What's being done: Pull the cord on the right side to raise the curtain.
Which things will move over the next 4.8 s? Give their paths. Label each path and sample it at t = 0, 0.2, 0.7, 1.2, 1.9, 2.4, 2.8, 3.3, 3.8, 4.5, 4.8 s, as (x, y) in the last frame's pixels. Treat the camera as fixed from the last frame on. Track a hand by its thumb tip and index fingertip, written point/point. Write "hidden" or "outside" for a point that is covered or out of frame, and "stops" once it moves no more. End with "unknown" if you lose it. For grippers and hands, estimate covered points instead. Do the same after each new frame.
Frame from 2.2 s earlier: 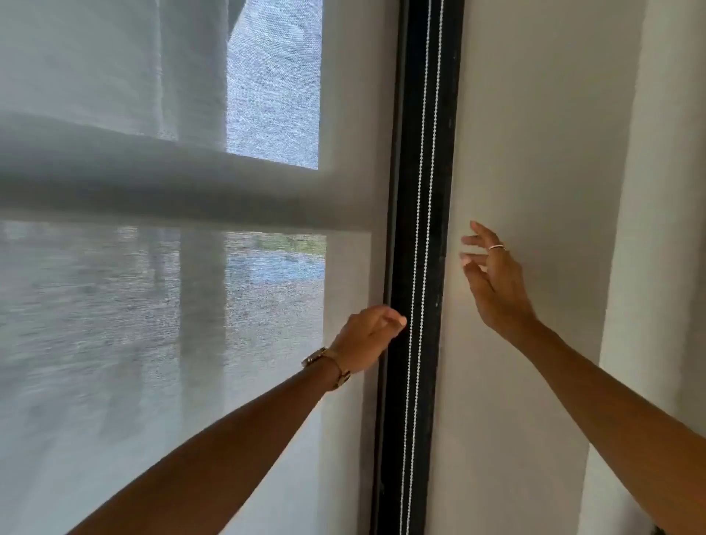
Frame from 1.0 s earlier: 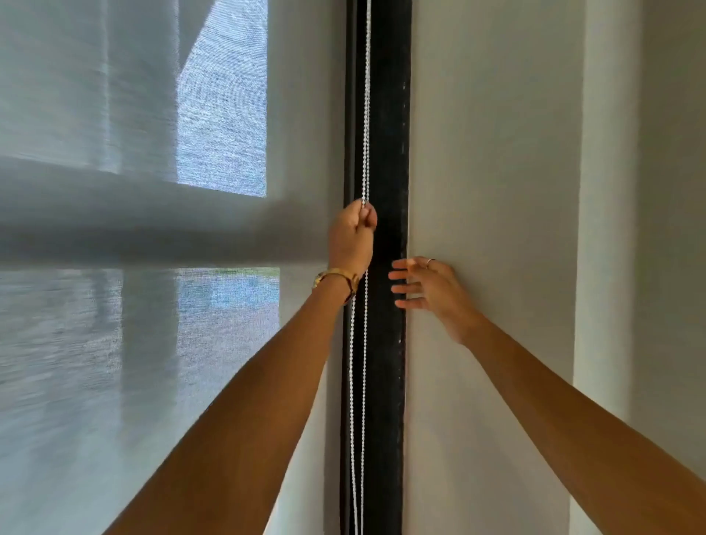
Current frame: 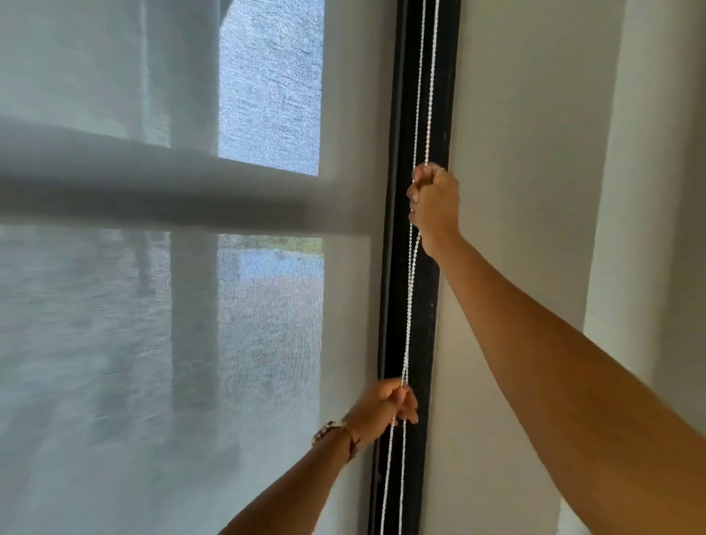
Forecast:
white beaded cord loop: (413, 270) (414, 280) (399, 273) (393, 273) (412, 275) (401, 257) (405, 260) (399, 279) (406, 289) (400, 274) (397, 275)
gray roller blind: (199, 254) (194, 259) (191, 248) (188, 251) (191, 253) (203, 227) (194, 228) (183, 248) (181, 252) (194, 211) (198, 199)
left hand: (407, 391)/(414, 404) (390, 317)/(398, 300) (401, 190)/(424, 198) (392, 286)/(400, 297) (383, 328)/(406, 349) (402, 151)/(426, 175) (395, 153)/(410, 161) (395, 237)/(412, 250) (398, 343)/(405, 365) (396, 172)/(420, 185) (402, 194)/(418, 199)
right hand: (426, 187)/(414, 184) (420, 231)/(408, 229) (389, 387)/(378, 395) (432, 224)/(395, 241) (415, 221)/(404, 213) (395, 355)/(385, 359) (398, 337)/(378, 343) (438, 200)/(407, 206) (418, 192)/(391, 186) (390, 365)/(384, 362) (391, 369)/(377, 372)

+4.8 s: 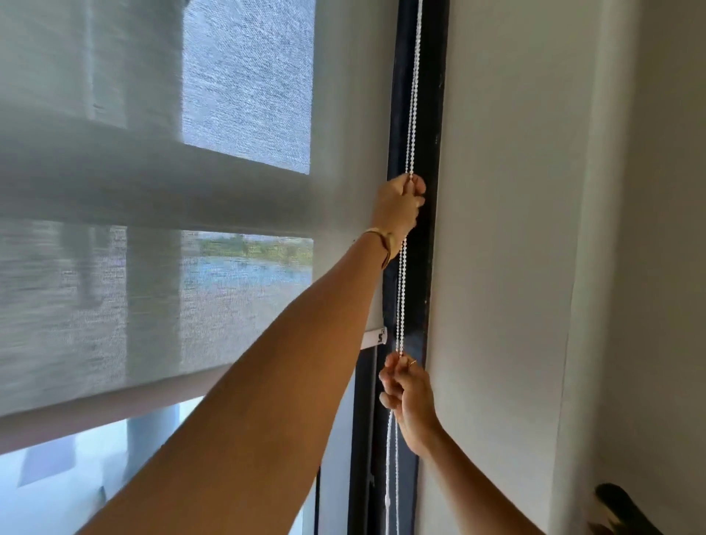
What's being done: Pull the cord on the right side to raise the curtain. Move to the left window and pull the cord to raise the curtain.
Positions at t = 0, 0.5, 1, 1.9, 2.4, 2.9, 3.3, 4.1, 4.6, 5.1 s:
white beaded cord loop: (403, 270) (415, 263) (415, 260) (417, 268) (419, 257) (421, 254) (405, 263) (401, 271) (419, 292) hidden
gray roller blind: (199, 193) (193, 169) (190, 141) (179, 123) (180, 97) (190, 93) (197, 100) (220, 118) stops
left hand: (407, 192)/(425, 196) (413, 269)/(428, 265) (399, 344)/(415, 336) (378, 180)/(400, 195) (420, 198)/(445, 192) (413, 207)/(434, 207) (403, 233)/(409, 232) (401, 287)/(401, 283) (346, 344)/(341, 336) unknown
right hand: (394, 364)/(383, 367) (436, 215)/(409, 222) (429, 196)/(409, 185) (419, 247)/(416, 234) (416, 294)/(410, 287) (418, 277)/(407, 283) (400, 273)/(387, 282) (399, 327)/(391, 333) (388, 364)/(379, 347) unknown

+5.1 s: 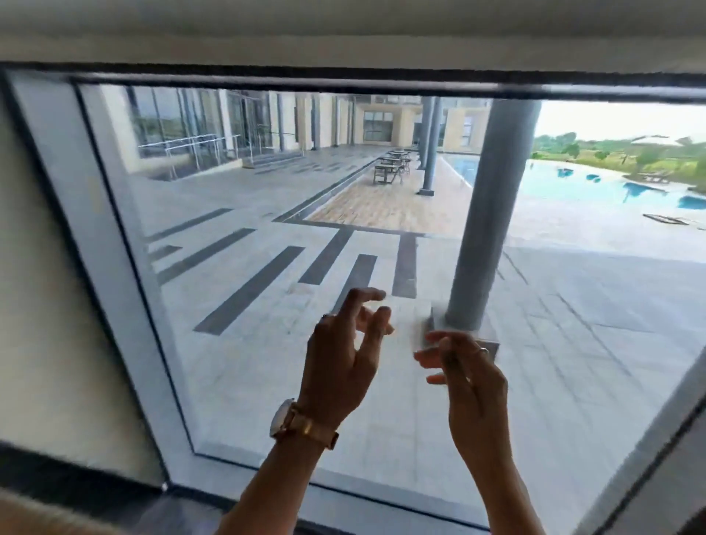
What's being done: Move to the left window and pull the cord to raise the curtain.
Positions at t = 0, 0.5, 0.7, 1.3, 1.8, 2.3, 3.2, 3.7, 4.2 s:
gray roller blind: (55, 331) (55, 331) (55, 331) (55, 331) (55, 331) (55, 331) (55, 331) (55, 331) outside
left hand: (388, 312)/(389, 298) outside outside outside outside outside outside outside outside
right hand: (446, 345)/(425, 342) outside outside outside outside outside outside outside outside

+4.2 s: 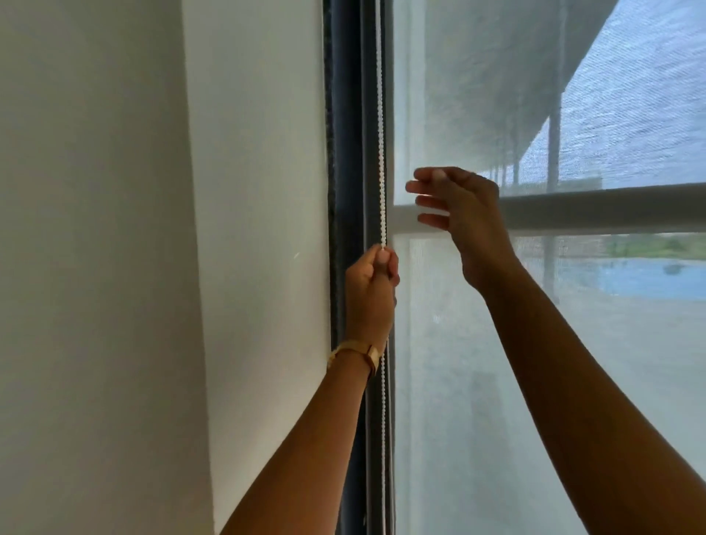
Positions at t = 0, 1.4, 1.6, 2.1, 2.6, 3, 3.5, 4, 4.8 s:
white beaded cord loop: (383, 248) (369, 275) (359, 278) (372, 282) (379, 282) (379, 279) (390, 278) (390, 286) (394, 284)
gray roller blind: (557, 259) (575, 263) (547, 271) (532, 276) (537, 281) (543, 271) (563, 268) (564, 260) (576, 235)
left hand: (380, 252)/(396, 276) (364, 176)/(392, 172) (349, 208)/(363, 216) (370, 345)/(378, 365) (357, 319)/(386, 330) (362, 203)/(393, 215) (387, 210)/(401, 223) (388, 312)/(405, 326) (375, 376)/(396, 386)
right hand: (439, 170)/(414, 174) (367, 399)/(355, 409) (337, 390)/(315, 416) (376, 203)/(358, 207) (381, 251)/(372, 260) (383, 315)/(372, 332) (395, 377)/(375, 385) (413, 280)/(388, 281) (401, 239)/(386, 232)

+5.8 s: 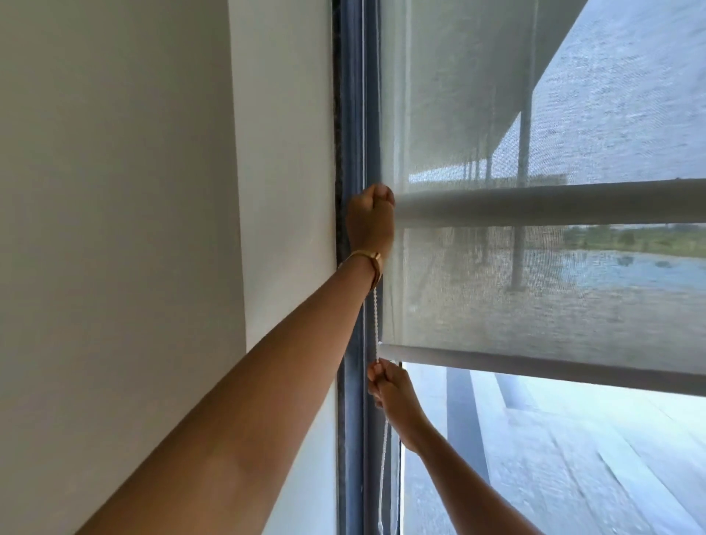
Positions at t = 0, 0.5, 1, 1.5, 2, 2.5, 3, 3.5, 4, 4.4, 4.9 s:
white beaded cord loop: (375, 298) (366, 255) (380, 285) (375, 284) (378, 274) (389, 261) (377, 258) (354, 265) (341, 270) (339, 280) (341, 282)
gray roller blind: (546, 190) (533, 176) (515, 163) (513, 142) (532, 115) (554, 96) (560, 85) (549, 89) (531, 87) (523, 95) (526, 92)
left hand: (381, 210)/(393, 209) (363, 259)/(378, 271) (375, 327)/(388, 344) (369, 373)/(384, 386) (347, 244)/(377, 252) (376, 129)/(400, 148) (368, 164)/(385, 166) (348, 164)/(365, 167) (334, 184)/(344, 188) (335, 186)/(345, 190) (335, 189)/(346, 194)
right hand: (379, 382)/(374, 386) (400, 314)/(371, 319) (376, 149)/(352, 154) (379, 224)/(371, 210) (383, 289)/(374, 281) (388, 319)/(378, 309) (381, 337)/(372, 320) (355, 334)/(341, 321) (346, 336)/(332, 331) (348, 341)/(336, 327) (348, 342)/(336, 332)

